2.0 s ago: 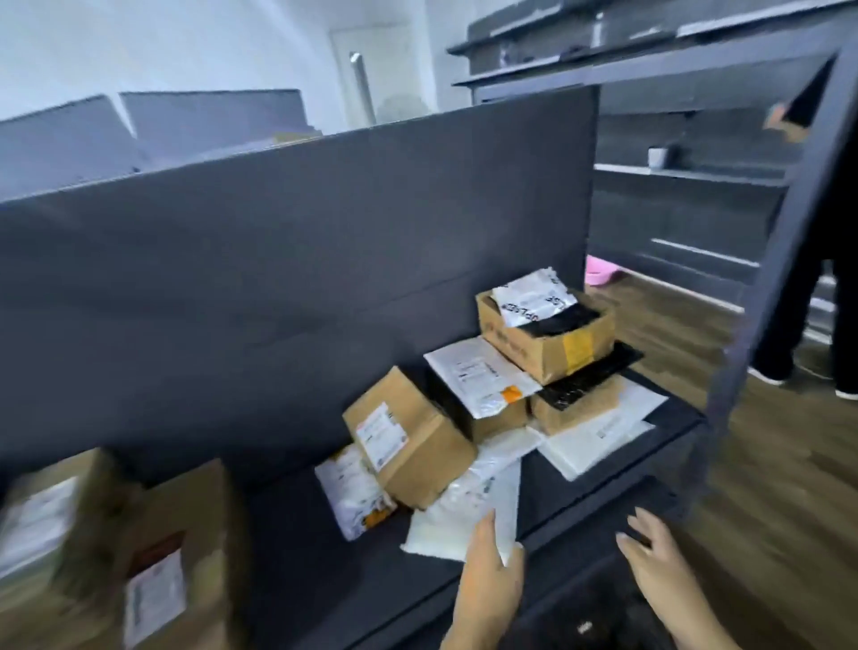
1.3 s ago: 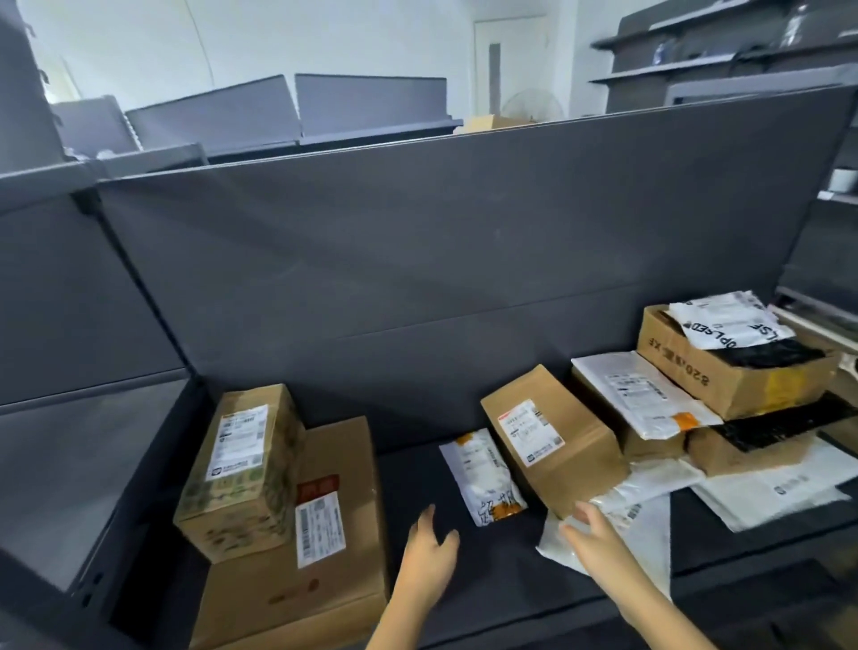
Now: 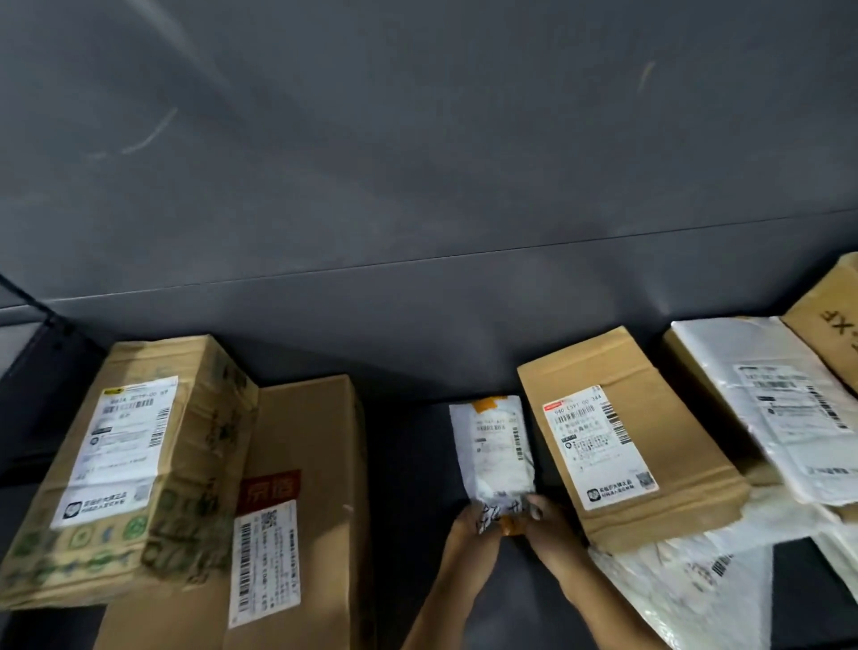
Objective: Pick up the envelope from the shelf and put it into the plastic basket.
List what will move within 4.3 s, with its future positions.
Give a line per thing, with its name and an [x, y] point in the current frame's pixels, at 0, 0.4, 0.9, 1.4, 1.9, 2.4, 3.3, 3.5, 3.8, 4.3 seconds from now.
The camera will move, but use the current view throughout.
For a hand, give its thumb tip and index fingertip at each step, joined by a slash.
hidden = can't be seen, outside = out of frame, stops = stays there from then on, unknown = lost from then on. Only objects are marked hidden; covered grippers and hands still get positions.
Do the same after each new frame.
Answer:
small white envelope with orange tape and handwriting: [493, 462] [465, 489] [423, 442] [420, 443] [426, 439] [446, 423] [653, 582] outside outside outside
left hand: [492, 530]/[502, 518] [469, 536]/[470, 507] [400, 472]/[416, 454] [364, 474]/[391, 459] [348, 482]/[377, 472] [369, 455]/[399, 454] [625, 587]/[648, 599] outside outside outside
right hand: [508, 511]/[501, 504] [488, 504]/[488, 505] [461, 486]/[450, 472] [457, 481]/[443, 479] [482, 451]/[459, 444] [509, 442]/[476, 457] outside outside outside outside

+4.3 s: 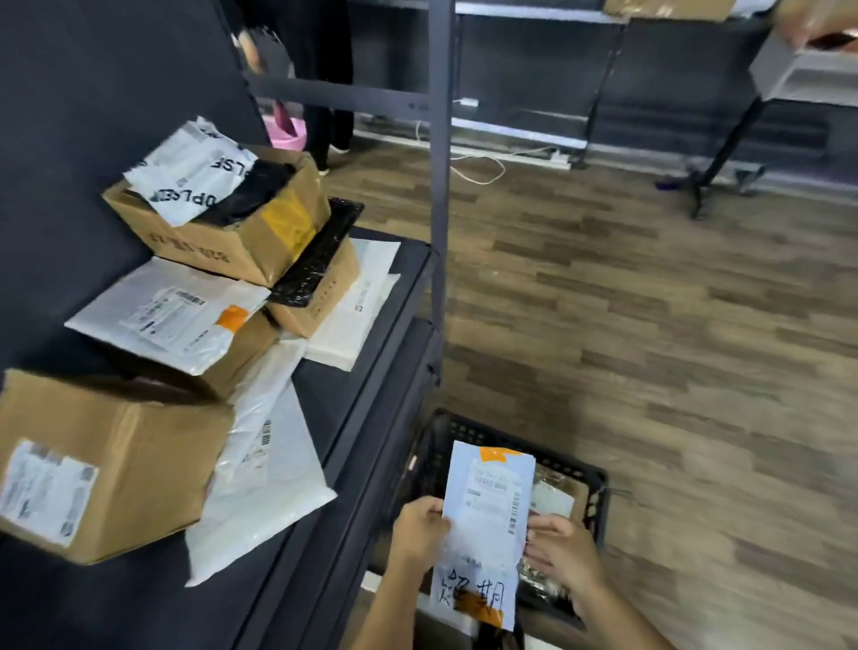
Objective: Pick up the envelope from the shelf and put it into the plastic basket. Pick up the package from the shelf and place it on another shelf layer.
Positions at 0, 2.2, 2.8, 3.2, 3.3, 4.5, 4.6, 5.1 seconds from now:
plain brown cardboard box with red-marked label: [107, 462] [107, 462] [107, 462] [107, 462] [91, 466] outside outside outside

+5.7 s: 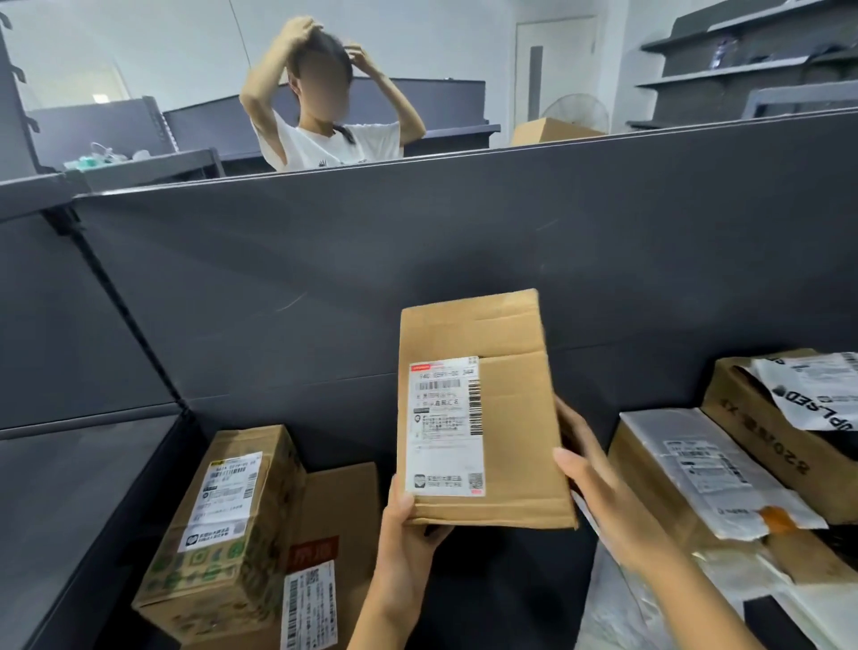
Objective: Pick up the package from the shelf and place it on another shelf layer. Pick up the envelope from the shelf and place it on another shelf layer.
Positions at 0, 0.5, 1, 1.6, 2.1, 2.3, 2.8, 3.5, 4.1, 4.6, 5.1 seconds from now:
plain brown cardboard box with red-marked label: [483, 409] [391, 475] [336, 521] [333, 510] stops
white padded envelope with orange tape: [715, 472] [715, 472] [715, 472] [715, 472] [715, 472] [715, 472] [684, 470] [568, 424] [551, 425] [531, 452] [422, 473]
left hand: [428, 492]/[441, 455] [315, 517]/[334, 504] [273, 562]/[296, 588] [433, 587]/[446, 599] [608, 621]/[607, 631] [614, 630]/[617, 637] [604, 534]/[608, 540] [526, 481]/[542, 451] [522, 480]/[523, 440] [484, 490]/[479, 457] [365, 514]/[361, 476]
right hand: [550, 455]/[542, 398] [438, 488]/[426, 469] [381, 506]/[372, 503] [471, 521]/[479, 530] outside [705, 578]/[708, 587] [675, 535]/[683, 522] [605, 498]/[613, 454] [584, 485]/[589, 452] [569, 480]/[569, 452] [459, 511]/[456, 485]

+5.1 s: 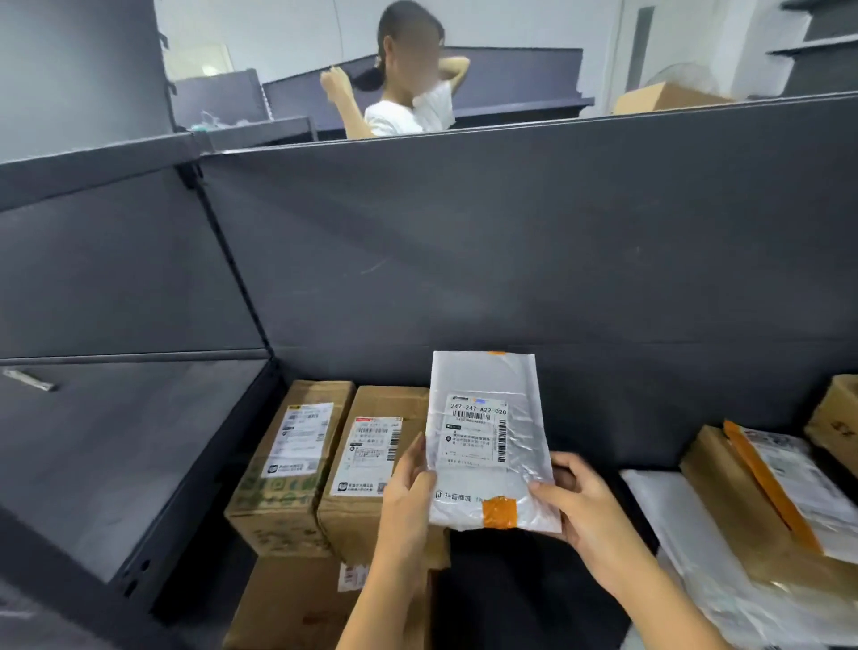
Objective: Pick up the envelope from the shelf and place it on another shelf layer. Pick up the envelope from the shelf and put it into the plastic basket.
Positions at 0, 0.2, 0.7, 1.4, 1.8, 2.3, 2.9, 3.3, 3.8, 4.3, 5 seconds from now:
white padded envelope with orange tape: [491, 441] [426, 443] [358, 439] [355, 440] stops
white envelope with orange stripe and handwriting: [802, 487] [802, 487] [802, 487] [802, 487] [802, 487] [802, 487] [845, 481] [723, 444] [676, 468] [648, 449] [750, 476]
left hand: [429, 472]/[427, 437] [362, 467]/[360, 442] [300, 461]/[298, 438] [358, 428]/[340, 402] [547, 439]/[541, 411] [691, 490]/[680, 453] [629, 506]/[623, 470] [679, 498]/[662, 487] [590, 485]/[611, 463] [586, 467]/[596, 461] [649, 508]/[684, 506]
right hand: [521, 486]/[520, 461] [448, 476]/[453, 456] [371, 456]/[387, 449] [464, 463]/[485, 440] [675, 524]/[701, 507] [834, 609]/[846, 594] [835, 549]/[824, 547] [708, 528]/[708, 502] [675, 515]/[674, 489] [655, 492]/[651, 462] [745, 560]/[742, 526]

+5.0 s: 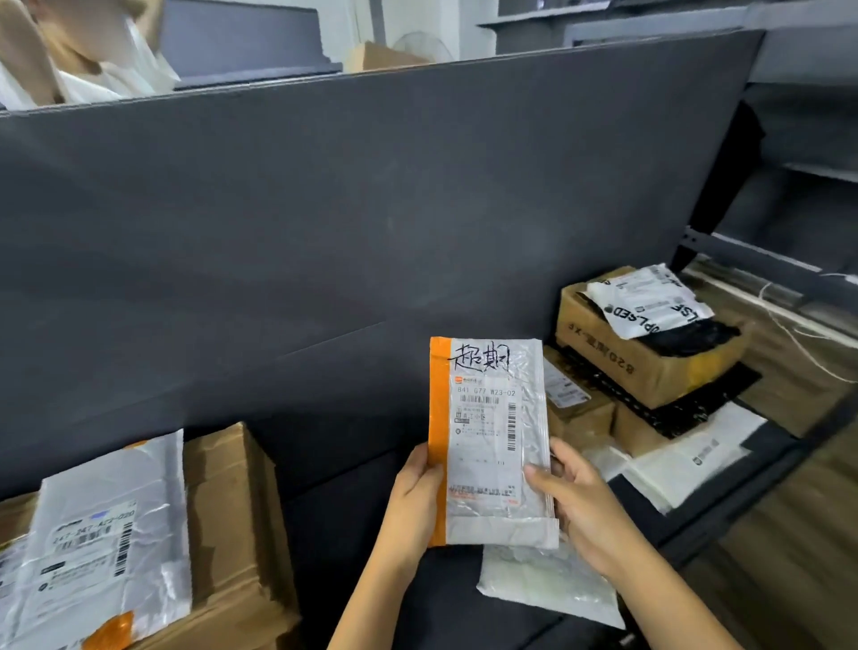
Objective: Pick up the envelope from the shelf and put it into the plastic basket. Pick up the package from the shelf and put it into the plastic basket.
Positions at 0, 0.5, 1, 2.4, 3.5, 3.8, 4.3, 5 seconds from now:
white envelope with orange stripe and handwriting: [489, 442] [792, 618] outside hidden outside stops
small cardboard box with black handwriting: [574, 402] [574, 402] [574, 402] [574, 402] [574, 402] [574, 402] [574, 402] [551, 400]
left hand: [453, 468]/[477, 453] [722, 592]/[767, 603] outside unknown
right hand: [529, 473]/[521, 446] outside/[834, 647] outside unknown

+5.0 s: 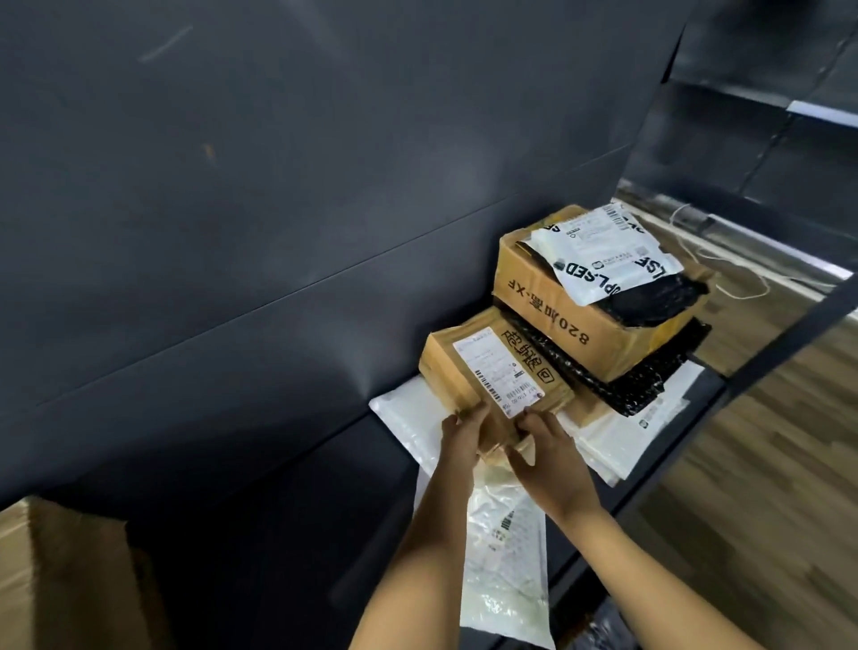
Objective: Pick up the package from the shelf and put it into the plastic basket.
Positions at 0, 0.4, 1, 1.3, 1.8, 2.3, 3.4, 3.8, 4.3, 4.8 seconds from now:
small cardboard box with black handwriting: [493, 375] [496, 388] [415, 381] [362, 368] [302, 401] [300, 465] [446, 543] [624, 625] outside outside
left hand: [495, 396]/[480, 414] [454, 350]/[415, 347] [330, 410]/[339, 390] [244, 440]/[254, 386] [162, 627]/[153, 494] outside outside/[353, 625] outside/[576, 616] outside outside
right hand: [508, 451]/[512, 439] [514, 477]/[523, 465] [475, 426]/[490, 361] [414, 413]/[425, 336] [428, 553]/[419, 348] [440, 570]/[388, 494] outside/[541, 604] outside outside outside

